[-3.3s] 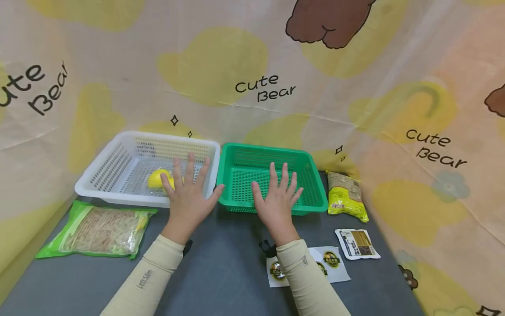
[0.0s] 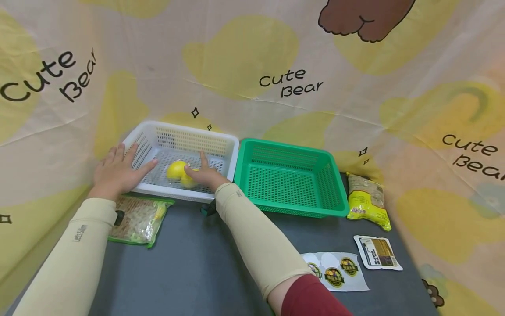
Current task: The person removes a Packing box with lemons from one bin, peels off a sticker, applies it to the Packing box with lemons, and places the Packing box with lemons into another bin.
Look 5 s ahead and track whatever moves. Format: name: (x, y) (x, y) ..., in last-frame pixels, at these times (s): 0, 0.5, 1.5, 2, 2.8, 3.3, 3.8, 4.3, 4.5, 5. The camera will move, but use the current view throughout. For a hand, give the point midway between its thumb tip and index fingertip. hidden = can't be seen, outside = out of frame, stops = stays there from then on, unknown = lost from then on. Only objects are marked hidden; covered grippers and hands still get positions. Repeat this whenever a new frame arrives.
clear plastic box with two lemons: (181, 173) (181, 172) (182, 170) (181, 168) (184, 159) (191, 148) (187, 149) (186, 149) (190, 150) (212, 161)
right hand: (190, 159) (191, 159) (196, 154) (197, 155) (204, 146) (211, 143) (208, 143) (207, 140) (213, 141) (239, 155)

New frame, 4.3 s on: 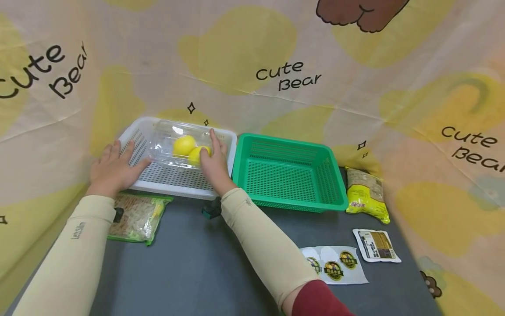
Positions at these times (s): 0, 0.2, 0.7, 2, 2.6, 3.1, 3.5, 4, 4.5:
clear plastic box with two lemons: (182, 146) (186, 147) (209, 157) (244, 229) (235, 230) stops
right hand: (204, 137) (210, 138) (237, 151) (270, 220) (258, 221) (255, 220) (253, 221) (254, 218) (316, 229)

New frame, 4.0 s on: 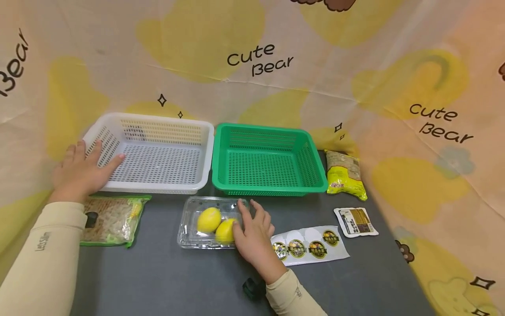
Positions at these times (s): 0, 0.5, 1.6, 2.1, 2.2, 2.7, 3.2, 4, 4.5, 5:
round black and gold sticker: (297, 248) (297, 248) (297, 248) (297, 248) (297, 248) (295, 247) (296, 247) (300, 248) (301, 244) (301, 237)
left hand: (103, 148) (103, 147) (288, 273) (281, 275) unknown
right hand: (236, 209) (298, 214) (293, 244) (292, 245) (292, 244) (295, 243) (298, 243) (301, 241) (303, 241) (303, 234)

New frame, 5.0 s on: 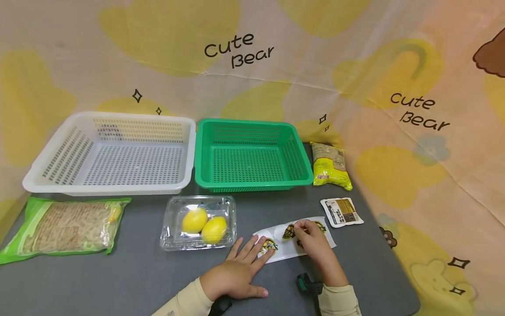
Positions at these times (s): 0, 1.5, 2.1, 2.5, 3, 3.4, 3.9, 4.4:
round black and gold sticker: (290, 232) (204, 217) stops
left hand: (269, 273) (191, 212) (195, 212) (196, 212) (195, 216) (194, 218) (191, 219) (188, 218)
right hand: (292, 228) (206, 208) (207, 203) (207, 205) (205, 210) (209, 210) (202, 216) (201, 227)

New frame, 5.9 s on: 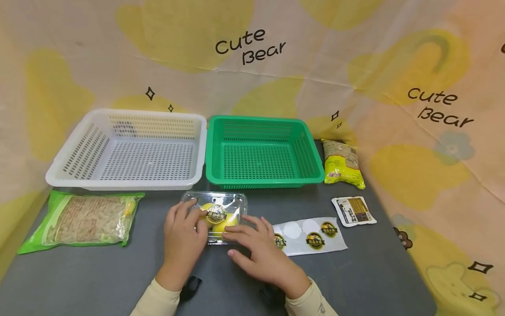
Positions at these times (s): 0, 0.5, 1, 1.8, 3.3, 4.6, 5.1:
clear plastic box with two lemons: (214, 218) (214, 218) (214, 218) (214, 216) (245, 181) (258, 152) (258, 157)
round black and gold sticker: (216, 214) (216, 214) (216, 214) (217, 213) (246, 175) (259, 146) (260, 150)
left hand: (197, 217) (195, 220) (194, 212) (196, 207) (223, 169) (245, 140) (246, 142)
right hand: (225, 239) (311, 146) (298, 146) stops

